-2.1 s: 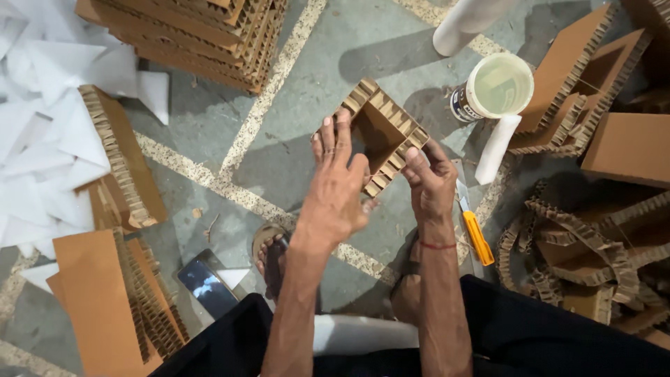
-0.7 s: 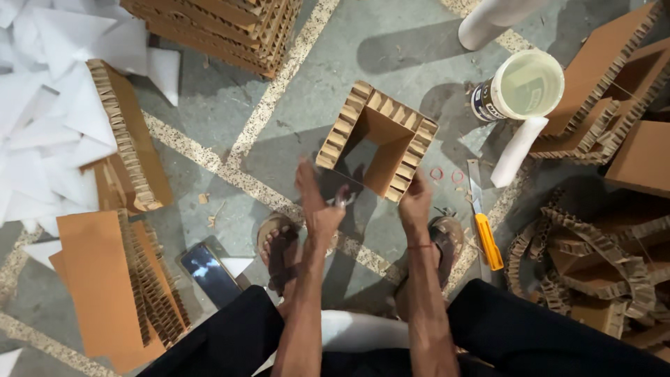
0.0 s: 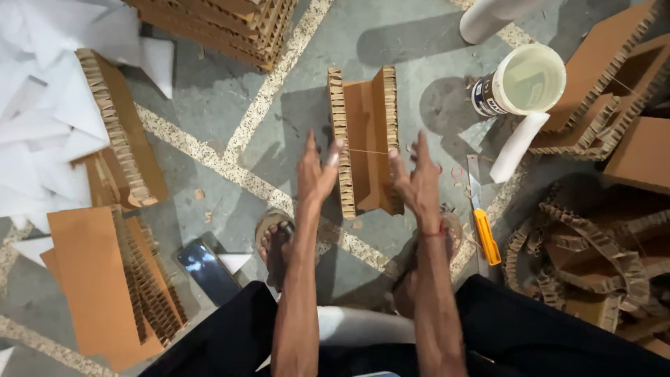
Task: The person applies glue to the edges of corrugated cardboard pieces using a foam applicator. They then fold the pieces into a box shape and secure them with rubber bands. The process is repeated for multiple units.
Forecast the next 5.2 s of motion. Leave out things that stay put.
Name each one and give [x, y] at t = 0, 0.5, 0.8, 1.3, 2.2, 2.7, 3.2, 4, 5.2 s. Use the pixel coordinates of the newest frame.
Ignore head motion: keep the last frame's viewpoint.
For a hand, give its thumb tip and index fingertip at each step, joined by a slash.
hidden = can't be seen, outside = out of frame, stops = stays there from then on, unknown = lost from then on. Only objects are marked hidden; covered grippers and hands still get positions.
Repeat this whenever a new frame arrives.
left hand: [342, 143]/[307, 132] [344, 114]/[329, 96] [345, 110]/[329, 92] [345, 116]/[329, 98] [344, 111]/[328, 90] [342, 114]/[329, 92] [342, 112]/[328, 93] [334, 89]/[325, 81] [338, 94]/[326, 81]
right hand: [393, 158]/[421, 135] [386, 130]/[391, 111] [385, 130]/[393, 111] [375, 132]/[389, 103] [381, 164]/[397, 136] [378, 166]/[395, 139] [379, 166]/[396, 139] [394, 89]/[374, 88] [388, 86]/[370, 92]

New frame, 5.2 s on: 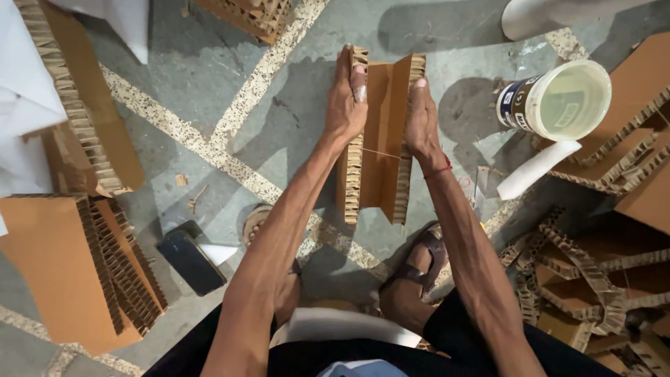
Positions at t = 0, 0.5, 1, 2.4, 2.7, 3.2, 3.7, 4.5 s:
U-shaped folded honeycomb cardboard piece with rubber band: [381, 136] [379, 134] [379, 132] [377, 144] [376, 144] [374, 138] [373, 139] [368, 144]
left hand: [358, 70]/[346, 46] [356, 68]/[345, 45] [355, 67]/[343, 45] [366, 130]/[346, 105] [374, 137]/[346, 107] [369, 126]/[336, 105] [372, 128]/[336, 104] [386, 158]/[342, 119]
right hand: [423, 80]/[398, 77] [422, 78]/[397, 72] [421, 77]/[395, 74] [421, 88]/[400, 84] [420, 88]/[404, 78] [414, 122]/[395, 119] [411, 124]/[394, 122] [389, 173]/[419, 150]

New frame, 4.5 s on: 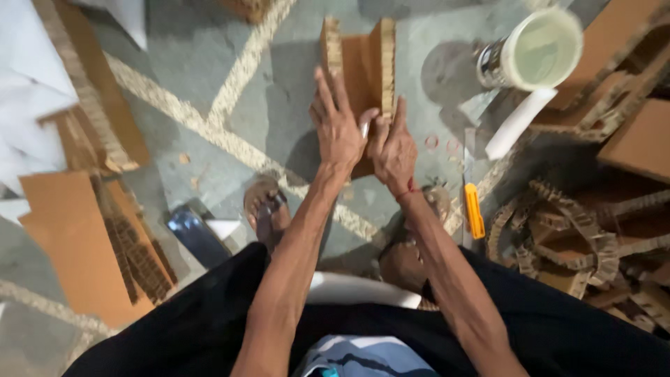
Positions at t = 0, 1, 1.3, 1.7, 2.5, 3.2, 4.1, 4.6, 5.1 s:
U-shaped folded honeycomb cardboard piece with rubber band: [358, 96] [413, 72] [414, 52] [397, 59] [370, 82] [371, 77] [547, 73] outside hidden
left hand: [376, 109]/[332, 75] [391, 102]/[362, 90] [442, 131]/[356, 72] [406, 125]/[329, 63] [363, 141]/[334, 86] [378, 132]/[339, 81] [562, 165]/[519, 46] [539, 138]/[611, 12] [301, 99]/[312, 38]
right hand: [379, 121]/[405, 98] [427, 156]/[456, 133] [425, 151]/[456, 127] [377, 174]/[420, 133] [373, 124]/[381, 113] [408, 100]/[409, 94] [469, 191]/[450, 155] outside outside

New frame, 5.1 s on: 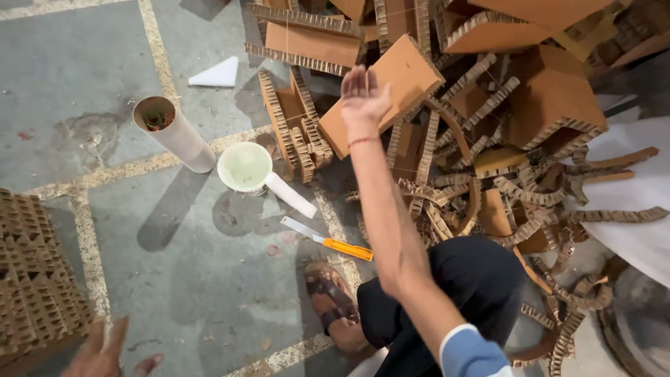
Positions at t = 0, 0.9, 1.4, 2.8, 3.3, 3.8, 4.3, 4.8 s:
left hand: [150, 359]/[120, 321] outside/[157, 353] outside outside outside outside outside outside
right hand: [392, 84]/[371, 70] [311, 146]/[298, 145] [230, 266]/[230, 253] [214, 328]/[215, 315] [214, 325]/[217, 316] [169, 326]/[174, 320] [177, 333]/[182, 331] [183, 333]/[187, 332]

